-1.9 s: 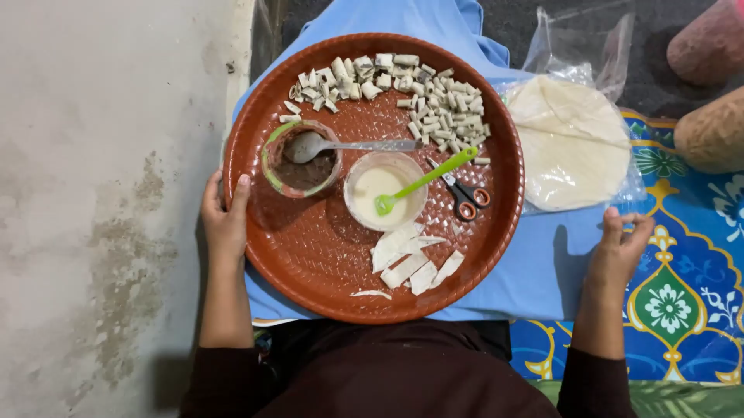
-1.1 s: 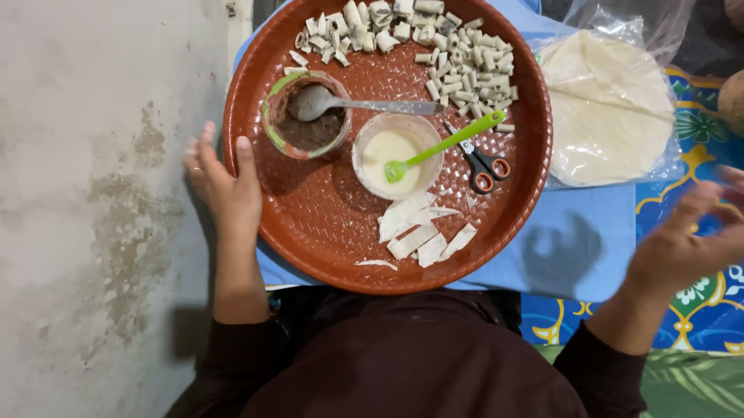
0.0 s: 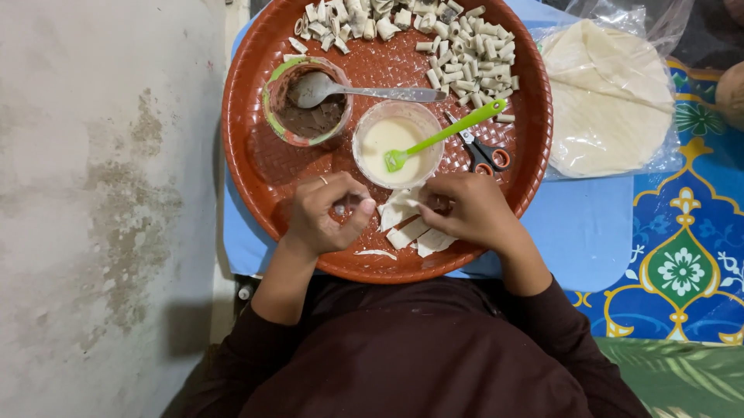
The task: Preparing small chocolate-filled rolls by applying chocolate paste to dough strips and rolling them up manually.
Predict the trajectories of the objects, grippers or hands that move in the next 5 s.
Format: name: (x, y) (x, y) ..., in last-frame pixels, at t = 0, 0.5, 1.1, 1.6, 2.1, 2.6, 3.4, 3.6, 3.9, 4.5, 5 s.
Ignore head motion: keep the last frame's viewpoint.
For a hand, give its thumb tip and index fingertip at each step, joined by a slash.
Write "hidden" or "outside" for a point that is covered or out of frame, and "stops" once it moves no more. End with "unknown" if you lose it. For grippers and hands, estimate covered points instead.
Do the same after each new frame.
metal spoon: (358, 92) (358, 92) (358, 92) (358, 92) (358, 92) (358, 92) (358, 92) (358, 92) (367, 90) (418, 87) (467, 97)
clear cup of white paste: (398, 144) (398, 144) (398, 144) (398, 144) (398, 144) (412, 147) (439, 158) stops
green-rimmed cup of chocolate paste: (307, 102) (307, 102) (307, 102) (307, 102) (307, 102) (307, 102) (307, 102) (307, 102) (317, 98) (376, 107) (377, 110)
white dough strip: (401, 207) (423, 205) (428, 203) (424, 209) (390, 169) (377, 156) (397, 163) (333, 172) (241, 109) (311, 99) (314, 130)
left hand: (373, 199)/(365, 203) (425, 216)/(428, 187) (419, 211)/(423, 188) (412, 209)/(410, 176) (384, 176)/(390, 179) (378, 171)/(383, 147) (397, 168)/(392, 158) (334, 174)/(300, 164) (243, 110)/(211, 104) (310, 101)/(287, 86) (304, 121)/(253, 111)
right hand: (422, 209)/(434, 209) (437, 211)/(445, 202) (450, 185)/(457, 178) (472, 192)/(472, 185) (449, 151)/(463, 147) (460, 152)/(458, 134) (565, 111)/(612, 104) (461, 108)/(491, 66) (412, 119)/(405, 87) (439, 95)/(436, 85) (516, 126)/(499, 104)

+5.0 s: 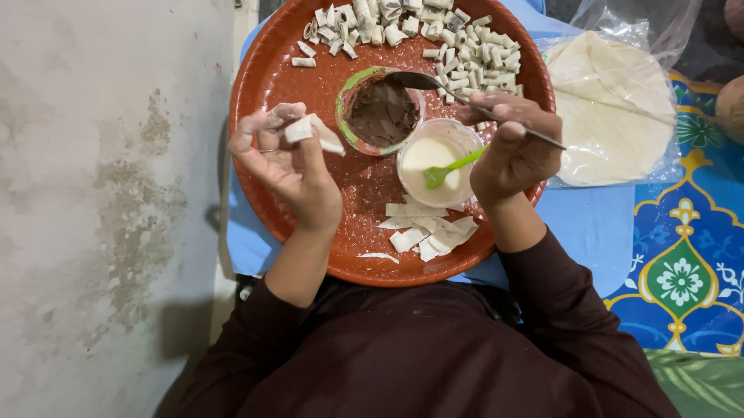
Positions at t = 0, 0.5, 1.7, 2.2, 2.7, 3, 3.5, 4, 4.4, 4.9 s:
metal spoon: (467, 102) (440, 121) (497, 108) (499, 109) (486, 121) (488, 124) (485, 103) (433, 109) stops
white dough strip: (315, 132) (334, 147) (356, 124) (392, 94) (402, 88) (401, 87) (353, 83) (364, 101) (418, 151) (426, 161)
left hand: (306, 123)/(255, 112) (335, 138)/(334, 135) (350, 116)/(331, 120) (387, 116)/(376, 83) (391, 119)/(389, 82) (389, 117)/(386, 79) (350, 117)/(331, 79) (352, 144)/(339, 100) (395, 169)/(405, 140) (405, 178)/(416, 153)
right hand: (515, 132)/(498, 110) (455, 146)/(444, 130) (584, 110)/(558, 106) (593, 123)/(567, 115) (562, 130)/(559, 119) (563, 133)/(563, 121) (544, 113)/(551, 115) (508, 127)/(553, 83) (467, 192)/(480, 198) (446, 188)/(442, 197)

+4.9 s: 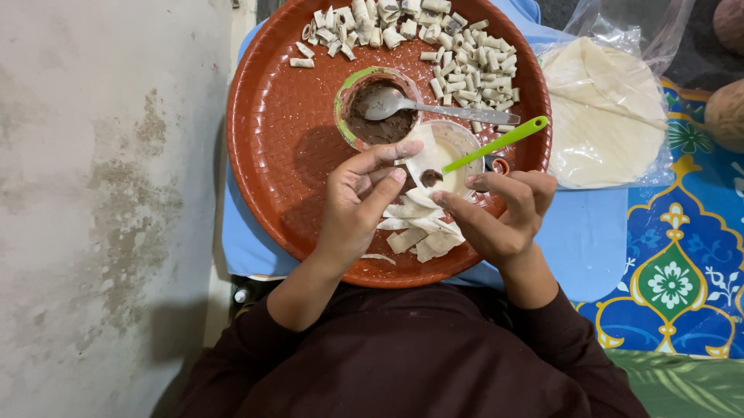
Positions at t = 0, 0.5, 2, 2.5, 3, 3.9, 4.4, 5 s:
white dough strip: (424, 160) (429, 165) (431, 163) (439, 167) (436, 163) (435, 163) (440, 168) (443, 173)
left hand: (403, 177)/(414, 152) (418, 183)/(425, 159) (427, 186)/(423, 163) (429, 192)/(428, 174) (446, 192)/(430, 179) (428, 185)/(430, 158) (423, 188)/(435, 162) (425, 194)/(440, 172)
right hand: (444, 187)/(440, 196) (445, 178)/(455, 180) (459, 195)/(452, 178) (461, 190)/(450, 180) (460, 196)/(444, 181) (470, 194)/(467, 191) (445, 185)/(448, 189) (449, 182)/(450, 190)

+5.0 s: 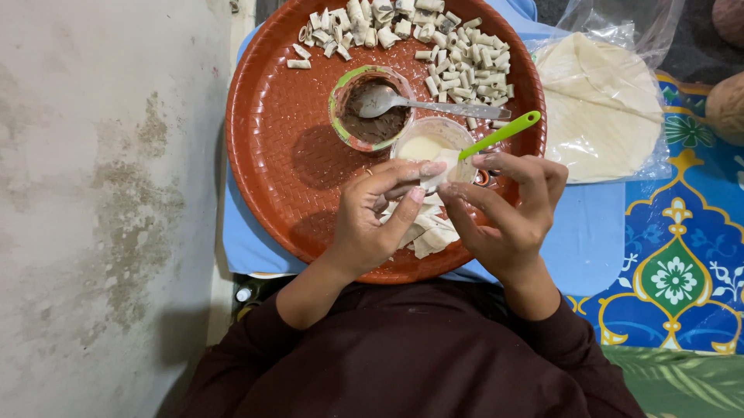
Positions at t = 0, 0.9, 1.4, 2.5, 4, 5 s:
green silicone brush: (484, 143) (484, 143) (484, 143) (484, 143) (488, 162) (483, 150)
white dough strip: (439, 171) (445, 171) (439, 174) (429, 190) (400, 189) (401, 189)
left hand: (421, 192)/(436, 170) (428, 197)/(402, 129) (432, 192)/(397, 127) (427, 204)/(393, 120) (397, 188)/(376, 156) (398, 191)/(377, 163)
right hand: (445, 180)/(447, 188) (447, 166)/(456, 184) (445, 185)/(460, 179) (434, 213)/(422, 179) (515, 143)/(512, 142) (493, 143)/(542, 116)

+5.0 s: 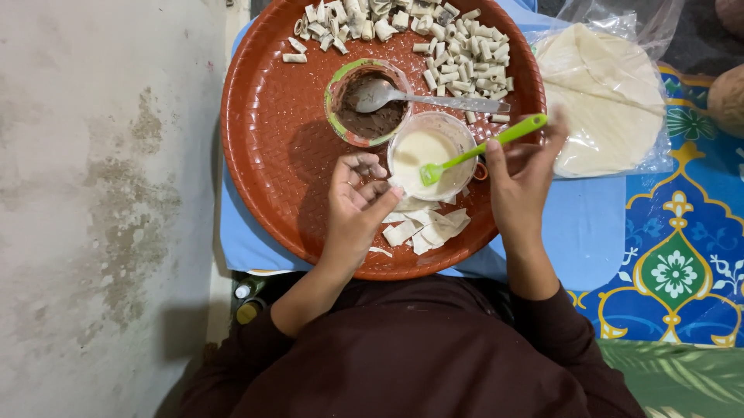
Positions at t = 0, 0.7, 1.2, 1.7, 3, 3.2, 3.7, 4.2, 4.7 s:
white dough strip: (400, 186) (418, 172) (424, 175) (426, 179) (429, 190) (428, 190) (425, 186) (423, 183) (468, 174)
left hand: (397, 188)/(375, 160) (420, 183)/(386, 153) (419, 187)/(391, 150) (420, 190)/(401, 158) (424, 191)/(409, 163) (429, 201)/(414, 166) (425, 190)/(410, 163) (412, 188)/(399, 167) (381, 177)/(378, 165)
right hand: (493, 138)/(544, 111) (424, 194)/(430, 188) (430, 189)/(436, 185) (433, 189)/(436, 184) (435, 188)/(439, 180) (438, 187)/(440, 178) (430, 193)/(437, 186) (434, 188)/(449, 182) (477, 174)/(496, 176)

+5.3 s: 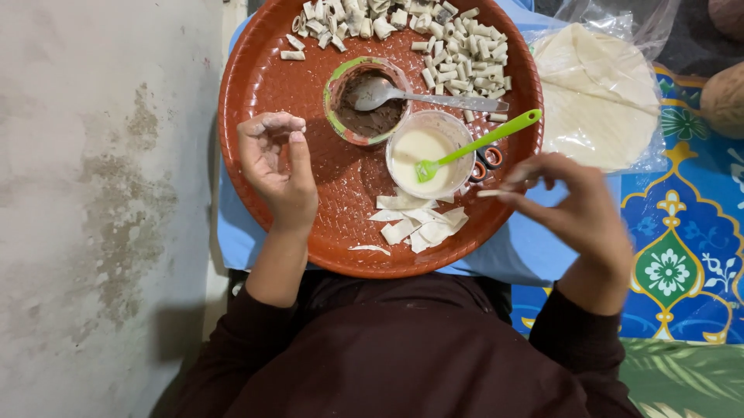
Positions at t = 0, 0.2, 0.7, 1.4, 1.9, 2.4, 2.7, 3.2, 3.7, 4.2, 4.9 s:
metal spoon: (420, 99) (420, 99) (420, 99) (415, 106) (417, 116) stops
white dough strip: (491, 193) (544, 117) (473, 36) hidden hidden hidden hidden hidden hidden hidden hidden
small chocolate-filled roll: hidden hidden hidden hidden hidden (479, 48) (479, 49) (479, 48) (431, 158) (425, 161) (421, 165)
left hand: (299, 136)/(282, 120) (300, 135)/(286, 121) (303, 132)/(289, 117) (305, 136)/(294, 121) (309, 137)/(298, 122) (306, 133)/(296, 120) (306, 134)/(296, 122) (344, 145)/(329, 113) (428, 173)/(419, 125) (415, 177)/(398, 130) (411, 178)/(395, 132)
right hand: (504, 205)/(513, 185) (564, 124)/(600, 111) (479, 38)/(484, 12) (503, 150)/(505, 129) (545, 73)/(561, 77) (483, 56)/(485, 39) (483, 54)/(483, 42) (488, 66)/(484, 41) (441, 164)/(426, 136) (459, 167)/(440, 143) (462, 161)/(439, 163)

